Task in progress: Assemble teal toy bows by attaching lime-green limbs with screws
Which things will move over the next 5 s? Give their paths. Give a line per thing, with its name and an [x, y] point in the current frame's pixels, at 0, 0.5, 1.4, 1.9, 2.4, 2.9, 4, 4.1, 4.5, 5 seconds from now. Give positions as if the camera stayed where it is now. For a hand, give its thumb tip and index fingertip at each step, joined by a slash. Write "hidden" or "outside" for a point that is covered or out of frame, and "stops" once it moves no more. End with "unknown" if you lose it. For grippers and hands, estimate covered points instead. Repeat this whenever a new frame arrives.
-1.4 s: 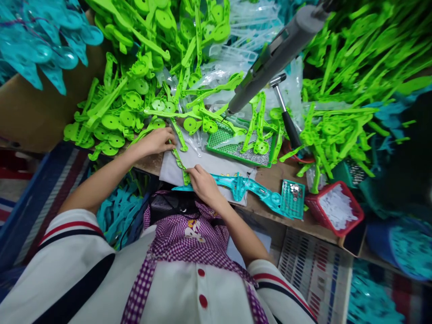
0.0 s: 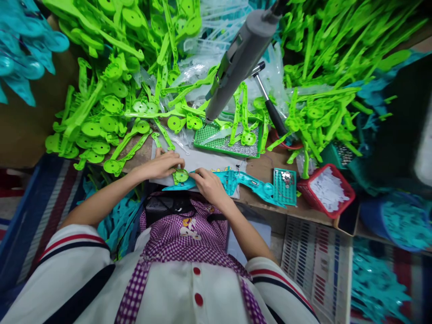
lime-green bow limb half (hollow side): [184, 176] [183, 177] [184, 178] [184, 179] [184, 179] [184, 178] [164, 157] [164, 156] [165, 161] [165, 164]
left hand: [175, 169]/[181, 171] [172, 170]/[186, 178] [171, 170]/[192, 177] [171, 170]/[192, 177] [172, 172]/[192, 177] [171, 171]/[192, 177] [164, 155]/[166, 148] [165, 156]/[168, 150] [166, 157]/[167, 152] [132, 163]/[129, 153]
right hand: [195, 179]/[187, 176] [196, 176]/[192, 173] [201, 175]/[195, 172] [210, 171]/[207, 166] [212, 174]/[212, 168] [214, 174]/[210, 171] [170, 172]/[163, 161] [170, 172]/[164, 162] [172, 173]/[166, 165] [182, 176]/[176, 174]

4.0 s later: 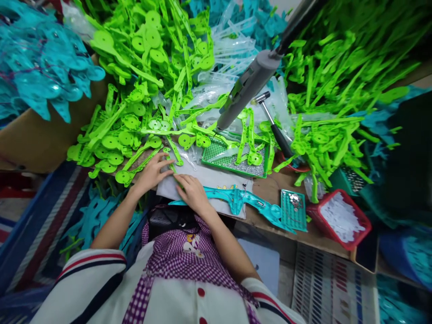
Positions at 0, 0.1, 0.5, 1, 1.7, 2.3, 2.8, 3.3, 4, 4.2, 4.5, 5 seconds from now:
lime-green bow limb half (hollow side): [174, 173] [174, 172] [175, 177] [177, 181] [181, 186] [181, 182] [181, 182] [178, 180] [178, 178] [178, 179] [178, 180] [176, 176]
clear plastic limb insert: [187, 158] [187, 158] [187, 158] [187, 158] [187, 158] [182, 153] [174, 186] [163, 166] [165, 169] [166, 170] [168, 171] hidden
left hand: [172, 169]/[175, 162] [173, 170]/[176, 165] [174, 170]/[175, 166] [142, 175]/[140, 165] [175, 167]/[176, 162] [180, 149]/[186, 146] [175, 187]/[177, 177] [172, 174]/[167, 170] [178, 175]/[166, 171] [178, 177]/[167, 172] [178, 177]/[167, 171] [175, 176]/[169, 163]
right hand: [176, 186]/[171, 174] [177, 186]/[171, 175] [178, 187]/[173, 179] [189, 192]/[182, 189] [193, 171]/[195, 169] [221, 171]/[221, 174] [220, 190]/[211, 189] [195, 178]/[191, 178] [190, 181]/[189, 180] [189, 182]/[189, 180] [187, 185]/[186, 179] [187, 186]/[183, 183]

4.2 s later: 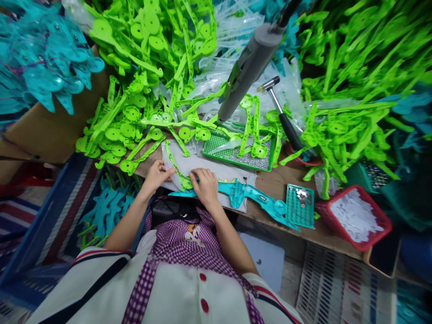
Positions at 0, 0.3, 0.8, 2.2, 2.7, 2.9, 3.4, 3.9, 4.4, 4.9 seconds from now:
lime-green bow limb half (cover): [143, 157] [143, 157] [143, 157] [143, 157] [141, 160] [145, 166] [156, 163] [177, 173] stops
left hand: [178, 168]/[168, 164] [178, 169]/[169, 163] [176, 168]/[170, 155] [171, 163]/[171, 157] [139, 168]/[138, 161] [146, 169]/[143, 162] [154, 174]/[154, 168] [161, 174]/[164, 170] [164, 155]/[168, 148] [167, 156]/[170, 148]
right hand: [190, 174]/[190, 173] [187, 177]/[187, 172] [187, 178]/[184, 175] [173, 159]/[168, 157] [177, 183]/[171, 180] [172, 189]/[166, 187] [167, 188]/[163, 180] [185, 185]/[183, 181] [182, 181]/[181, 179] [183, 179]/[182, 178]

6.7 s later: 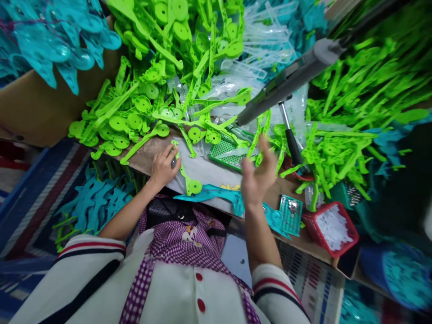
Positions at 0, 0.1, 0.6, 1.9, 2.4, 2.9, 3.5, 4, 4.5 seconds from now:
grey electric screwdriver: [288, 82] [283, 82] [273, 111] [185, 103] [176, 106] [189, 105] [287, 116] [280, 120] [315, 123]
right hand: [238, 158]/[253, 136] [268, 103]/[280, 83] [260, 105]/[247, 109] [166, 103]/[169, 115] [161, 114]/[168, 126] [173, 108]/[177, 121] [272, 114]/[257, 116] [268, 118]/[254, 120] [298, 124]/[273, 117]

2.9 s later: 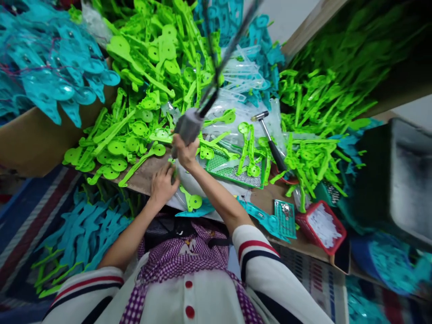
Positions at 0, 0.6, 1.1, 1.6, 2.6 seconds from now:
grey electric screwdriver: [187, 130] [271, 136] [265, 138] [295, 144] hidden
left hand: [177, 175]/[175, 166] [177, 176]/[175, 167] [177, 175]/[175, 167] [177, 176]/[175, 166] [177, 197]/[180, 185]
right hand: [171, 132]/[174, 141] [257, 132]/[244, 133] [254, 135]/[242, 136] [280, 143]/[258, 136] unknown

